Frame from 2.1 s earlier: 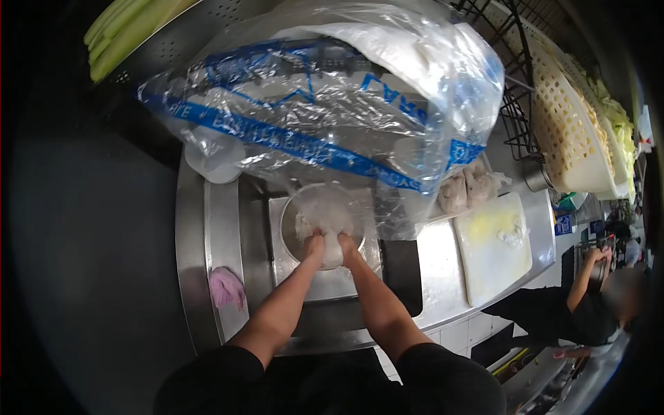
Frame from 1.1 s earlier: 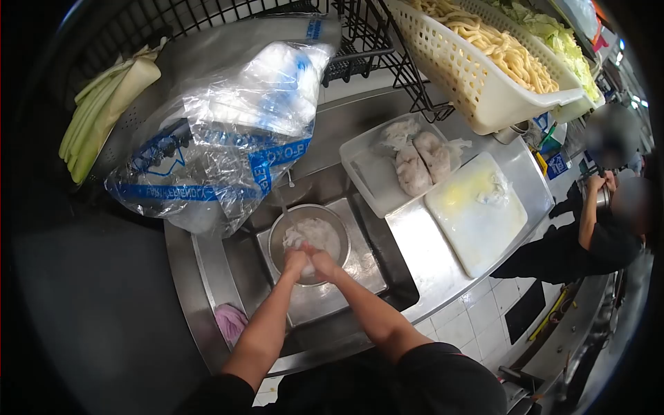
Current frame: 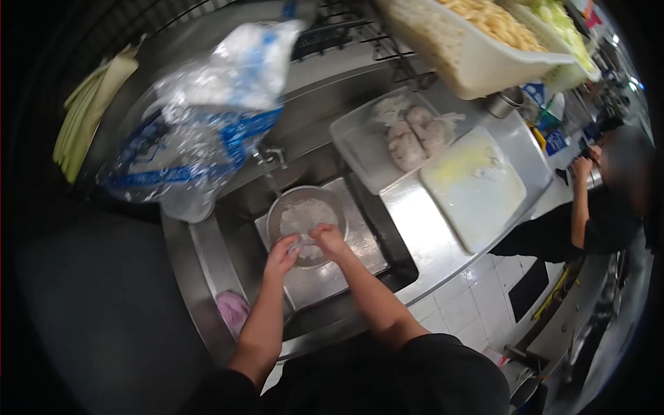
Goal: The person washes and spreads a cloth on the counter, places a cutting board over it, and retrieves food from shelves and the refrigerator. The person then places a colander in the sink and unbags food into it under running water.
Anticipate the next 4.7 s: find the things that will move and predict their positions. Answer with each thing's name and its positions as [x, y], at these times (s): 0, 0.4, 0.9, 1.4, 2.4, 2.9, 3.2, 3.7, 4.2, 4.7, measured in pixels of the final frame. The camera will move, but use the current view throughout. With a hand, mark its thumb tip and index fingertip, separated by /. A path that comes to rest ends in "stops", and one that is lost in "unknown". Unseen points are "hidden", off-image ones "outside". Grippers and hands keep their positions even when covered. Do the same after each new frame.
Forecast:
small clear plastic food bag: [305, 244] [306, 240] [298, 235] [301, 230] [293, 220] [297, 226] [321, 223] [436, 206] [423, 211] [455, 208]
left hand: [294, 237]/[293, 231] [296, 237]/[295, 227] [287, 220]/[290, 218] [293, 221]/[292, 215] [290, 217]/[289, 214] [289, 227]/[288, 222] [295, 214]/[301, 216] [371, 210]/[367, 203] [419, 217]/[417, 203] [461, 208]/[462, 198]
right hand: [310, 233]/[311, 228] [310, 231]/[307, 226] [303, 233]/[300, 224] [307, 227]/[305, 210] [296, 214]/[299, 207] [305, 221]/[301, 213] [339, 228]/[338, 219] [441, 215]/[438, 204] [449, 220]/[453, 211] [474, 229]/[475, 223]

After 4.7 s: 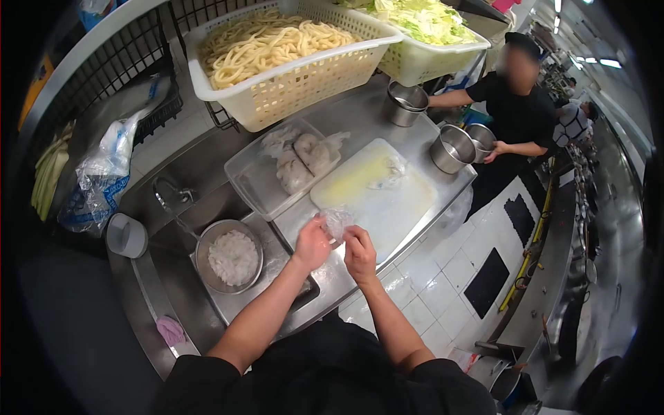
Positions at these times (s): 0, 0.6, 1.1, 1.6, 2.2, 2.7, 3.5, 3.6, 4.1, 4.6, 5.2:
small clear plastic food bag: [335, 223] [332, 216] [352, 203] [368, 219] stops
knotted clear bag of pale shrimp: [293, 171] [293, 171] [293, 171] [293, 171] [297, 160] [304, 176] [315, 240] [314, 246] [317, 259] [321, 261] [286, 265]
left hand: [327, 223]/[331, 213] [342, 226]/[335, 207] [356, 207]/[357, 199] [251, 268]/[254, 265] [190, 211]/[193, 204] [258, 207]/[261, 202] [313, 249]/[308, 226] [314, 248]/[309, 228] [310, 255]/[301, 244] [309, 256]/[300, 251] [275, 272]/[274, 260]
right hand: [349, 241]/[345, 235] [353, 226]/[354, 219] [386, 211]/[387, 206] [246, 240]/[241, 235] [264, 163]/[271, 153] [311, 165]/[307, 159] [317, 242]/[307, 232] [313, 245]/[304, 234] [322, 262]/[324, 244] [335, 249]/[332, 240] [283, 242]/[278, 241]

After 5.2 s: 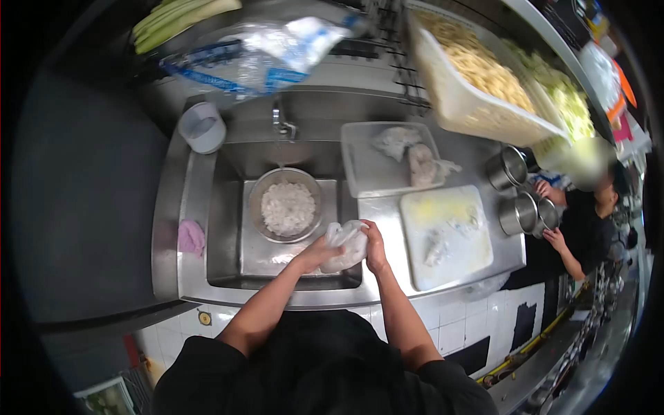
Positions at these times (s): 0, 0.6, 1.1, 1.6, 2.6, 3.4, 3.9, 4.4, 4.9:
knotted clear bag of pale shrimp: [344, 246] [286, 207] [281, 213] [281, 212] [278, 208] [276, 210] [272, 215] [271, 211] [270, 209]
left hand: [344, 247]/[344, 236] [292, 207]/[278, 210] [273, 192]/[275, 200] [271, 197]/[269, 199] [263, 188]/[262, 189] [274, 199]/[272, 202] [269, 204]/[271, 211] [271, 197]/[270, 198] [273, 197]/[271, 188]
right hand: [365, 226]/[358, 221] [291, 208]/[284, 209] [300, 205]/[296, 212] [298, 202]/[296, 206] [292, 218]/[290, 212] [282, 203]/[277, 205] [277, 204]/[278, 200] [275, 201]/[273, 201] [273, 197]/[269, 201]

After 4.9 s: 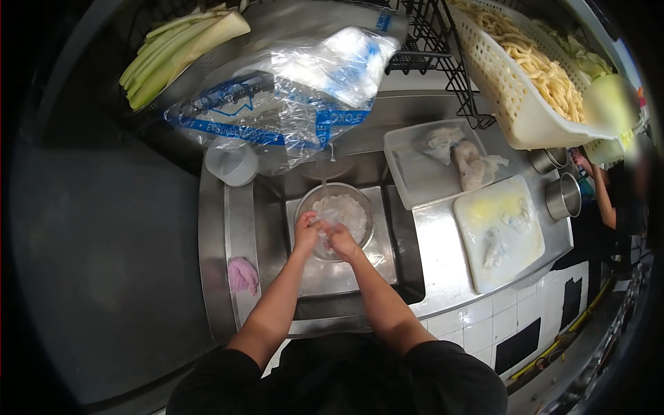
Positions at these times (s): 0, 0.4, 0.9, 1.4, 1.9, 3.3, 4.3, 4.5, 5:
knotted clear bag of pale shrimp: [323, 237] [322, 228] [326, 221] [456, 248] stops
knotted clear bag of pale shrimp: [471, 166] [471, 166] [471, 166] [473, 167] [462, 167] [430, 257] [335, 230] [337, 233] [326, 226]
left hand: [322, 222]/[319, 213] [322, 222]/[319, 212] [324, 219]/[319, 209] [323, 164]/[325, 157] [395, 212]/[394, 204] [438, 258]/[433, 248] [338, 231]/[325, 232] [339, 217]/[327, 221] [329, 205]/[323, 215]
right hand: [324, 224]/[319, 228] [328, 218]/[328, 216] [337, 217]/[338, 208] [484, 175]/[488, 172] [473, 158]/[476, 162] [458, 247]/[457, 242] [342, 237]/[334, 237] [336, 237]/[333, 235] [333, 229]/[331, 232]

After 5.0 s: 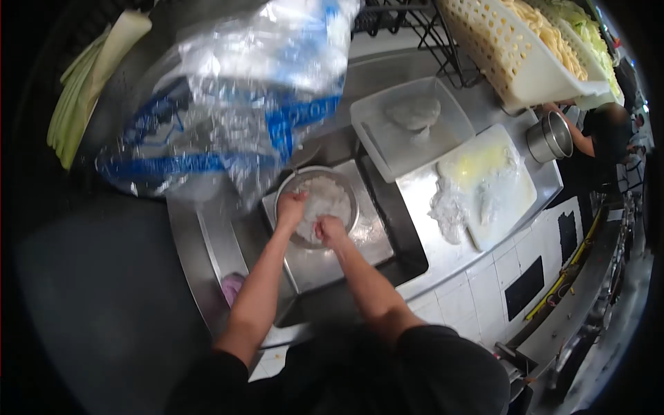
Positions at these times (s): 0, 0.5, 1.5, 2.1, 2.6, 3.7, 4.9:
knotted clear bag of pale shrimp: [309, 218] [308, 216] [470, 199] [488, 162] [507, 155] stops
left hand: [308, 197]/[303, 208] [295, 214]/[293, 220] [296, 165]/[296, 159] [328, 221]/[320, 214] [234, 411]/[232, 403] outside [126, 355]/[117, 347]
right hand: [318, 220]/[316, 223] [326, 214]/[321, 209] [482, 194]/[488, 184] [493, 177]/[497, 161] [426, 192]/[423, 188] [216, 407]/[211, 402] [115, 388]/[104, 381]

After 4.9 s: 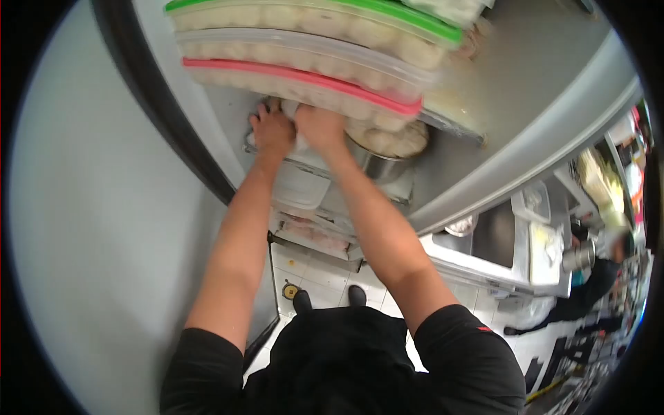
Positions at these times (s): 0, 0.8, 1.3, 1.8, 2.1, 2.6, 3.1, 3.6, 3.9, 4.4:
clear shrimp bag with blue print: [295, 116] [407, 319] [478, 314] [512, 291] [507, 270] [499, 219] [499, 209] [476, 207] [462, 209] [471, 209]
gray refrigerator door: [93, 228] [93, 228] [93, 228] [150, 241] [281, 256] hidden hidden hidden hidden hidden
left hand: [289, 128]/[286, 112] [412, 327]/[404, 313] [483, 318]/[479, 308] [320, 324]/[306, 326] [364, 295]/[358, 288] [491, 231]/[494, 220] [499, 210]/[499, 206] [471, 198]/[472, 202] [455, 193]/[449, 207] [477, 200]/[473, 203]
right hand: [300, 106]/[299, 84] [418, 330]/[423, 321] [490, 326]/[491, 319] [519, 290]/[516, 294] [512, 269]/[511, 267] [509, 227]/[509, 218] [494, 219]/[498, 211] [488, 206]/[482, 202] [482, 205]/[466, 204] [478, 204]/[473, 205]

